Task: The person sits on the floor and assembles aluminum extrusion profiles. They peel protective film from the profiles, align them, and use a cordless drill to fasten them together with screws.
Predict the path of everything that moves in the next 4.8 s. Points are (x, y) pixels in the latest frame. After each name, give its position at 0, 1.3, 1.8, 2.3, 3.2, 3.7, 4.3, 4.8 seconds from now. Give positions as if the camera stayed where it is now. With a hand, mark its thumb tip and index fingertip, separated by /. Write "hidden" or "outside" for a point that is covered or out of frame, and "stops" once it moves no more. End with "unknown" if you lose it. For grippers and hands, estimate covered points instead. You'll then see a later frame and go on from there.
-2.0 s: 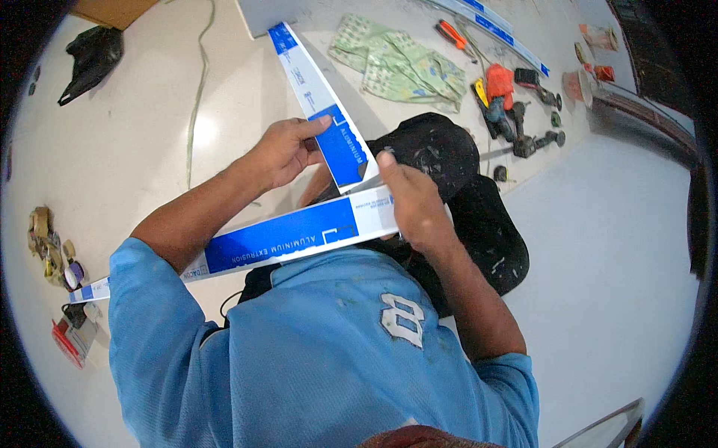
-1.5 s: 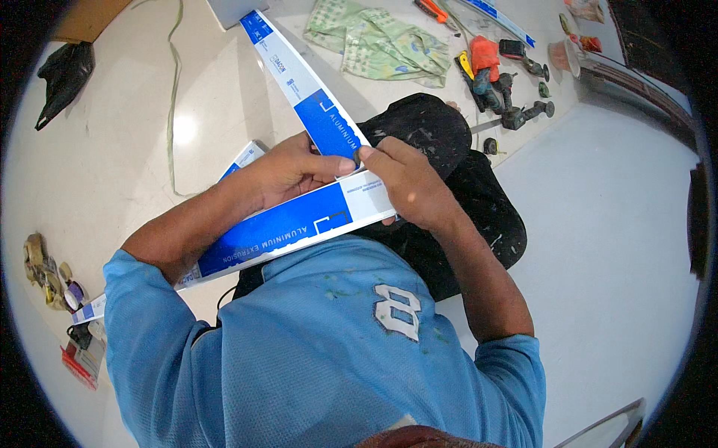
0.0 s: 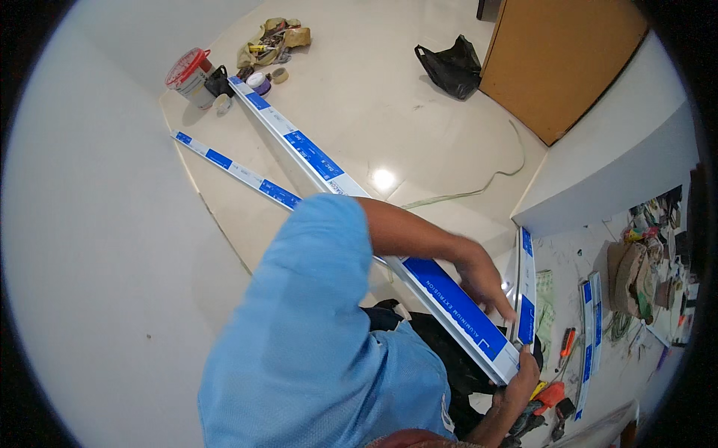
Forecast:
long aluminum profile with blue and white film: (376, 218) (357, 224) (363, 218) (359, 215) (347, 208) (408, 262) (422, 293) (435, 304)
short aluminum profile with blue and white film: (525, 286) (515, 269) (515, 269) (515, 269) (515, 269) (537, 277) (556, 301) (556, 306)
left hand: (513, 320)/(477, 321) (426, 270)/(379, 258) (477, 300)/(418, 280) (449, 277)/(403, 260) (423, 259)/(387, 245) (502, 289)/(468, 306) (518, 310)/(499, 324) (513, 310)/(496, 325)
right hand: (531, 348)/(516, 354) (540, 377)/(533, 370) (587, 393)/(572, 389) (559, 366)/(542, 371) (539, 349)/(522, 354) (535, 346)/(516, 349) (505, 357)/(492, 365) (498, 367)/(495, 366)

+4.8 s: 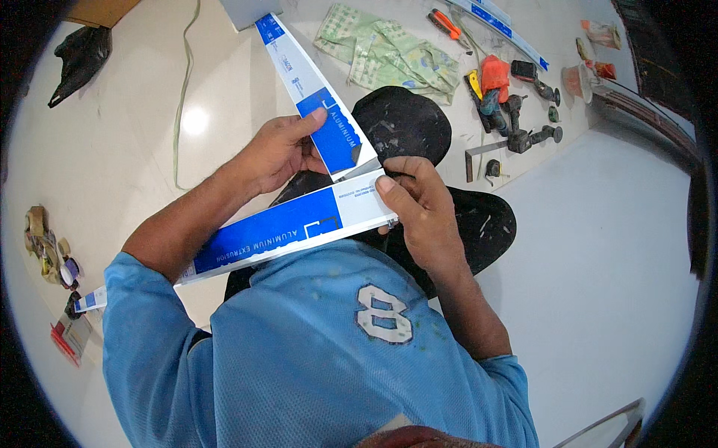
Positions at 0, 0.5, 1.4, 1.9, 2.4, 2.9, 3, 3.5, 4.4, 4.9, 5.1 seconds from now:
long aluminum profile with blue and white film: (249, 239) (258, 235) (248, 243) (247, 241) (263, 231) (252, 235) (250, 237) (250, 236) (243, 239) (234, 244) (232, 244)
short aluminum profile with blue and white film: (311, 92) (331, 90) (341, 81) (336, 94) (345, 95) (347, 97) (342, 99) (336, 99) (328, 106) (327, 84) (321, 89)
left hand: (324, 108)/(338, 130) (337, 160)/(335, 151) (335, 192)/(337, 173) (335, 186)/(339, 173) (341, 183)/(339, 173) (323, 195)/(322, 179) (320, 197)/(319, 188) (317, 199)/(322, 198) (316, 195)/(322, 198) (313, 196)/(325, 191) (312, 196)/(324, 189)
right hand: (383, 180)/(385, 168) (371, 187)/(362, 178) (355, 146)/(363, 154) (358, 147)/(350, 147) (369, 198)/(371, 177) (344, 206)/(345, 183) (344, 207)/(343, 185) (345, 208)/(342, 186) (336, 203)/(342, 181) (333, 187)/(349, 169) (315, 127)/(341, 122)

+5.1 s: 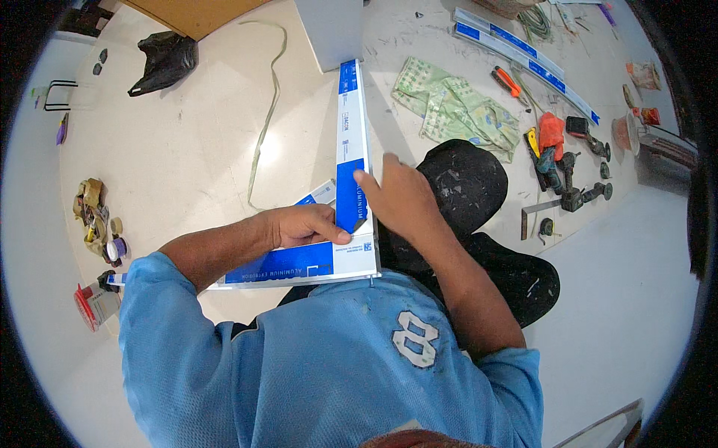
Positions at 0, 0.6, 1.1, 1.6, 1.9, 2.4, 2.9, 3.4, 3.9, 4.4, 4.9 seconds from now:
long aluminum profile with blue and white film: (269, 267) (267, 270) (266, 270) (265, 271) (265, 271) (264, 269) (238, 269) (224, 275) (201, 280) (304, 187) (417, 150)
short aluminum profile with blue and white film: (352, 146) (345, 148) (339, 152) (331, 169) (331, 169) (329, 167) (325, 161) (314, 168) (318, 161) (352, 114) (500, 114)
left hand: (348, 240)/(365, 235) (346, 242)/(361, 240) (342, 241)/(350, 247) (330, 246)/(341, 246) (331, 244)/(333, 249) (331, 240)/(339, 247) (304, 321)/(300, 315) (313, 257)/(313, 228) (294, 238)/(291, 210) (325, 204)/(325, 150) (523, 109)/(513, 62)
right hand: (361, 177)/(388, 174) (350, 160)/(359, 172) (345, 167)/(361, 176) (353, 250)/(365, 258) (345, 243)/(360, 261) (346, 244)/(348, 243) (353, 224)/(352, 237) (338, 212)/(338, 230) (355, 187)/(333, 156) (390, 123)/(382, 101) (499, 121)/(497, 90)

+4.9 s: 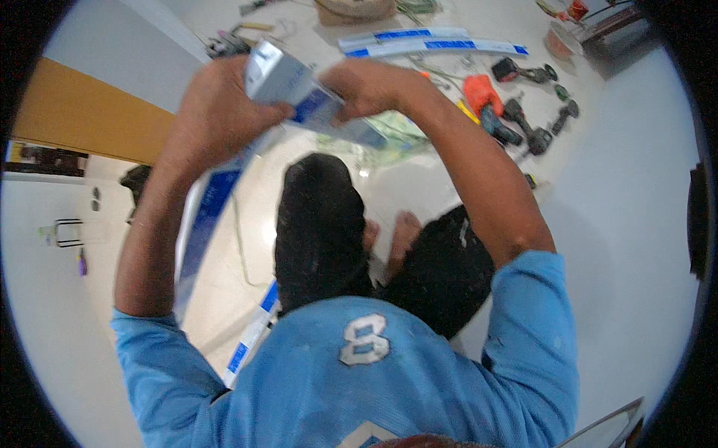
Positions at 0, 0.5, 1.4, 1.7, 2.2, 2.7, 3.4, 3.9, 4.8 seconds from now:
long aluminum profile with blue and white film: (215, 196) (193, 222) (226, 149) (194, 235) (193, 230) (196, 221) (199, 206) (198, 211) (210, 177)
short aluminum profile with blue and white film: (334, 118) (286, 128) (285, 122) (290, 111) (296, 108) (310, 112) (305, 112) (314, 118) (319, 108)
left hand: (278, 115)/(262, 89) (243, 155)/(232, 132) (248, 162)/(234, 132) (253, 148)/(237, 122) (254, 146)/(239, 120) (258, 137)/(241, 112) (260, 122)/(242, 106) (263, 124)/(243, 101) (268, 100)/(254, 80)
right hand: (334, 124)/(321, 102) (273, 137)/(262, 104) (273, 134)/(257, 108) (278, 122)/(265, 96) (275, 118)/(264, 91) (280, 116)/(275, 79) (277, 104)/(266, 73) (277, 101)/(268, 74) (292, 74)/(276, 55)

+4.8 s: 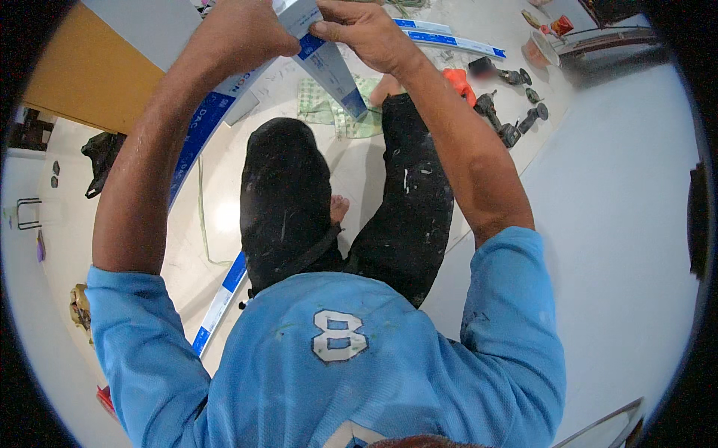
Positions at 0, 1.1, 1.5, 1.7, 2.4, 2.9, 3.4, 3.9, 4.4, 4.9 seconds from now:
long aluminum profile with blue and white film: (205, 123) (186, 169) (236, 80) (238, 82) (246, 81) (243, 78) (241, 79) (241, 76) (246, 72) (252, 68)
short aluminum profile with blue and white film: (331, 69) (316, 68) (311, 66) (309, 67) (313, 66) (309, 65) (315, 63) stops
left hand: (290, 49)/(275, 29) (270, 88)/(251, 66) (266, 97)/(249, 70) (270, 99)/(255, 69) (273, 99)/(255, 68) (265, 103)/(242, 78) (270, 100)/(249, 69) (272, 97)/(253, 67) (269, 93)/(252, 68) (273, 89)/(256, 66)
right hand: (314, 31)/(298, 11) (296, 70)/(280, 40) (294, 81)/(279, 47) (296, 82)/(281, 48) (296, 83)/(284, 48) (296, 79)/(287, 45) (303, 74)/(285, 43) (301, 73)/(297, 35) (307, 71)/(299, 33) (307, 68)/(299, 38)

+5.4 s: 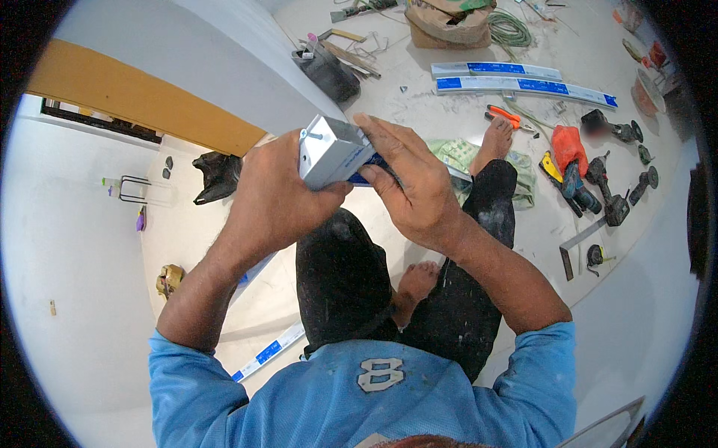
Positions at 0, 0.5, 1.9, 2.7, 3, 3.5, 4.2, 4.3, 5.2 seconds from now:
long aluminum profile with blue and white film: (323, 159) (327, 158) (327, 156) (263, 263) (270, 255) (264, 253) (312, 175) (333, 158) (225, 279)
short aluminum profile with blue and white film: (387, 168) (389, 158) (385, 168) (396, 181) (397, 175) (399, 168) (391, 167) (395, 163) (385, 188)
teal cordless drill: (579, 189) (579, 189) (579, 189) (579, 189) (579, 189) (579, 189) (572, 189) (583, 189) (107, 44)
left hand: (339, 188)/(324, 155) (341, 188)/(325, 156) (344, 187)/(328, 157) (353, 187)/(341, 149) (329, 167)/(321, 140) (303, 190)/(291, 156) (337, 192)/(326, 158) (337, 190)/(326, 154) (343, 168)/(340, 152)
right hand: (368, 171)/(365, 120) (372, 162)/(360, 123) (370, 170)/(369, 126) (315, 138)/(316, 122) (304, 146)/(307, 126) (565, 182)/(567, 178) (562, 191)/(570, 181) (569, 189)/(582, 182) (111, 15)/outside

